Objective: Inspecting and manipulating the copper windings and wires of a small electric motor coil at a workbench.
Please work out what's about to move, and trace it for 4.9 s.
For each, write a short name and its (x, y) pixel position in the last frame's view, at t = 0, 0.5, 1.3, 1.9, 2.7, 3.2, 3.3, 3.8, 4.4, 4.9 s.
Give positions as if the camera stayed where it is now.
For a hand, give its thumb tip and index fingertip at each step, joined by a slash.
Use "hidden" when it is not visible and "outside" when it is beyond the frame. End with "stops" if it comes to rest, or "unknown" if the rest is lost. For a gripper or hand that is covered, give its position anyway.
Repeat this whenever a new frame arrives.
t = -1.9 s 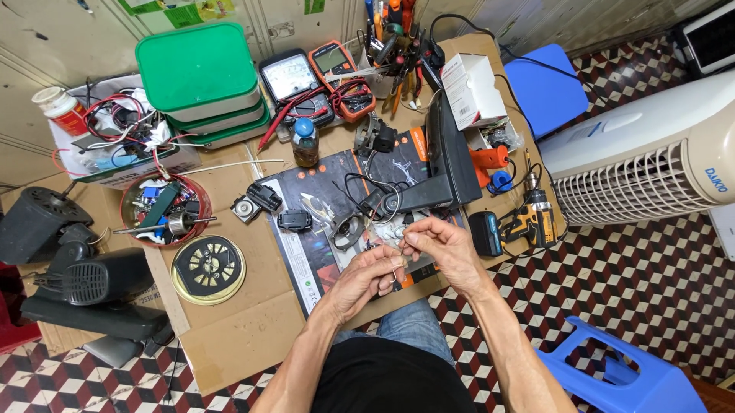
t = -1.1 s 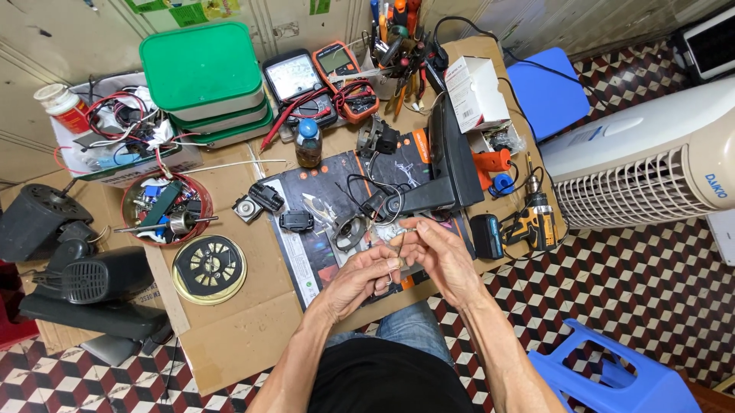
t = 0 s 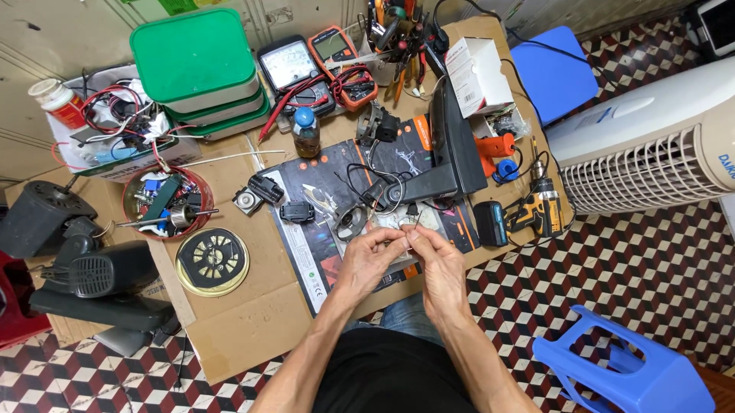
left hand: (405, 243)/(405, 241) (390, 273)/(365, 249) (384, 267)/(365, 258) (391, 268)/(373, 255) (400, 266)/(385, 254) (396, 262)/(379, 247) (397, 260)/(379, 247) (398, 261)/(379, 251) (380, 253)/(380, 252) (377, 253)/(379, 252)
right hand: (414, 234)/(406, 227) (412, 236)/(403, 226) (415, 281)/(413, 263) (406, 267)/(405, 266) (386, 245)/(392, 252) (405, 256)/(413, 264) (407, 254)/(415, 264) (406, 254)/(411, 265) (410, 255)/(405, 260) (405, 246)/(402, 251)

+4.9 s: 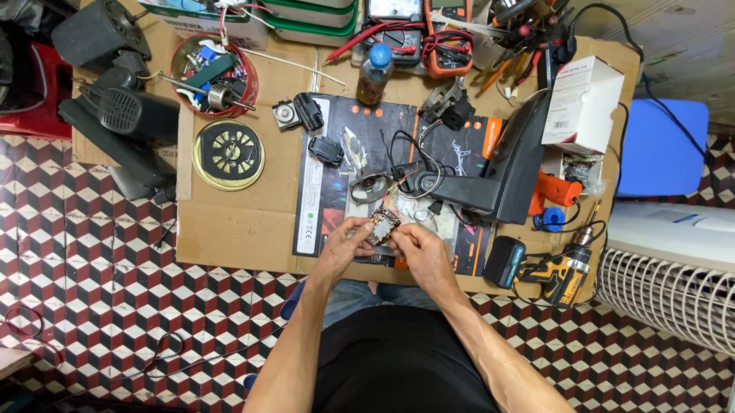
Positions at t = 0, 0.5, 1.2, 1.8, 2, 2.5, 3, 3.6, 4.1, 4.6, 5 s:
small motor stator with copper windings: (382, 227) (376, 224) (389, 236) (387, 236) (387, 237) (389, 235) stops
thin pale lacing string: hidden hidden (399, 254) (404, 247) (403, 247) (404, 244) (397, 226) (395, 216) hidden hidden hidden
left hand: (370, 226)/(374, 225) (362, 220)/(369, 220) (382, 237)/(381, 234) (389, 238)/(385, 237) (390, 238)/(386, 237) (393, 237)/(388, 236) (387, 229)/(383, 227) stops
right hand: (397, 235)/(392, 237) (392, 223)/(392, 223) (407, 247)/(402, 240) (415, 242)/(412, 245) (414, 242)/(411, 245) (416, 241)/(412, 242) (407, 227)/(407, 232) (403, 220)/(402, 225) (399, 230)/(401, 229) stops

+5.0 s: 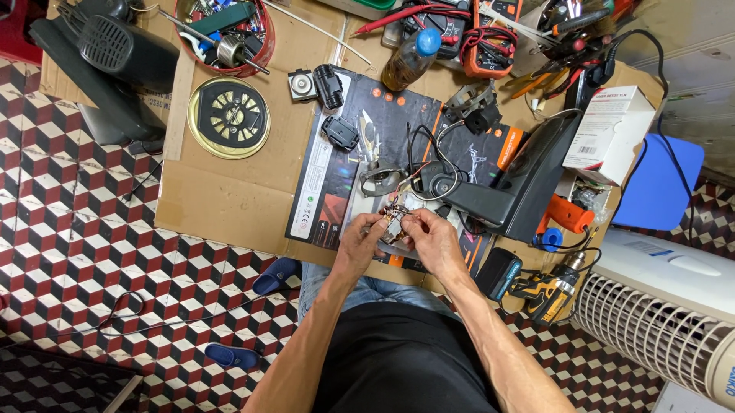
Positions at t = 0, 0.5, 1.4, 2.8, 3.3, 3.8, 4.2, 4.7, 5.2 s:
left hand: (385, 223)/(385, 221) (380, 219)/(383, 218) (384, 223)/(386, 222) (388, 221)/(386, 220) (385, 222)/(385, 209) (388, 224)/(385, 190) (385, 223)/(377, 197) (380, 225)/(388, 211) (387, 225)/(380, 189)
right hand: (404, 223)/(401, 223) (404, 229)/(407, 232) (391, 222)/(385, 209) (389, 208)/(395, 207) (381, 191)/(389, 193) (397, 173)/(390, 165) (398, 200)/(399, 196) (376, 190)/(375, 181) (394, 209)/(395, 206)

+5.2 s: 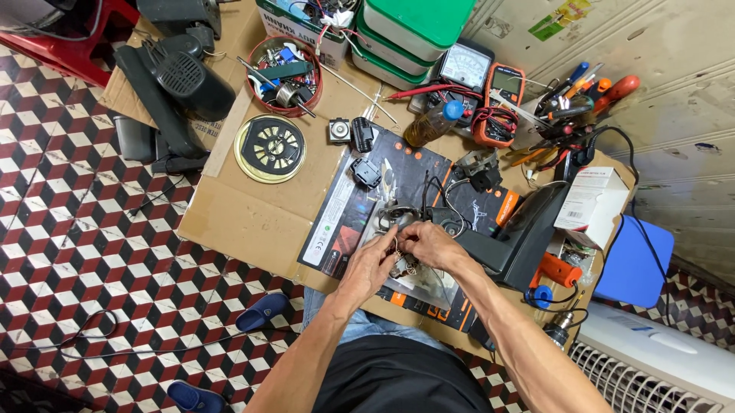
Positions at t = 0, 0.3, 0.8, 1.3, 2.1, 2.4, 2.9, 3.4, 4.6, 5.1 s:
right hand: (401, 247)/(402, 245) (400, 248)/(403, 245) (402, 247)/(405, 245) (404, 241)/(403, 239) (406, 212)/(405, 214) (422, 210)/(420, 215) (437, 192)/(436, 194) (422, 236)/(416, 228) (424, 251)/(419, 246) (423, 240)/(415, 224)

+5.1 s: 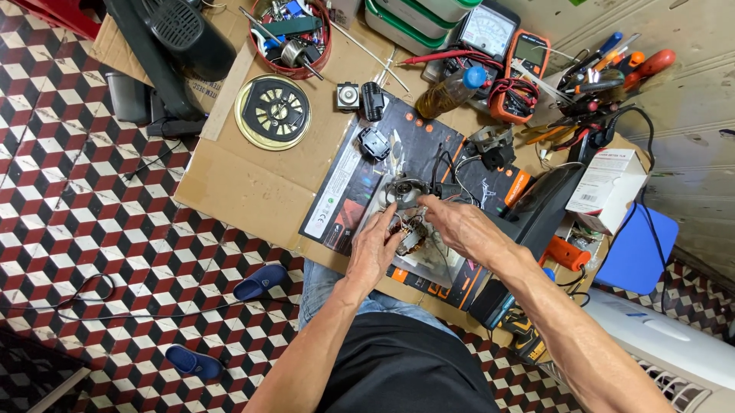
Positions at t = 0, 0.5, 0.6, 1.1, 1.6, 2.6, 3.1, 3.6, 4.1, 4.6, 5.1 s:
right hand: (430, 222)/(423, 205) (411, 217)/(410, 214) (411, 218)/(412, 215) (412, 216)/(416, 213) (411, 210)/(418, 215) (422, 225)/(413, 206) (419, 242)/(424, 241) (414, 302)/(414, 306) (408, 251)/(421, 243) (409, 255)/(407, 259) (401, 273)/(394, 261)

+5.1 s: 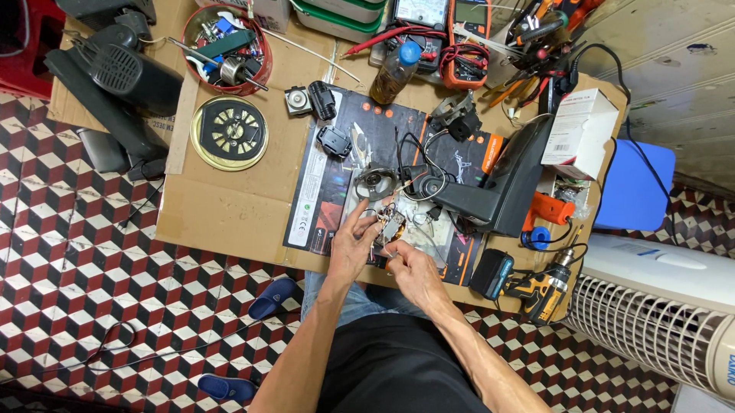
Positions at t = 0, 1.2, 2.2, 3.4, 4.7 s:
left hand: (380, 226)/(364, 200) (383, 230)/(367, 206) (378, 227)/(360, 207) (382, 227)/(381, 231) (371, 233)/(368, 234)
right hand: (395, 260)/(387, 250) (379, 271)/(375, 264) (378, 274)/(372, 269) (390, 246)/(388, 264) (377, 289)/(377, 280)

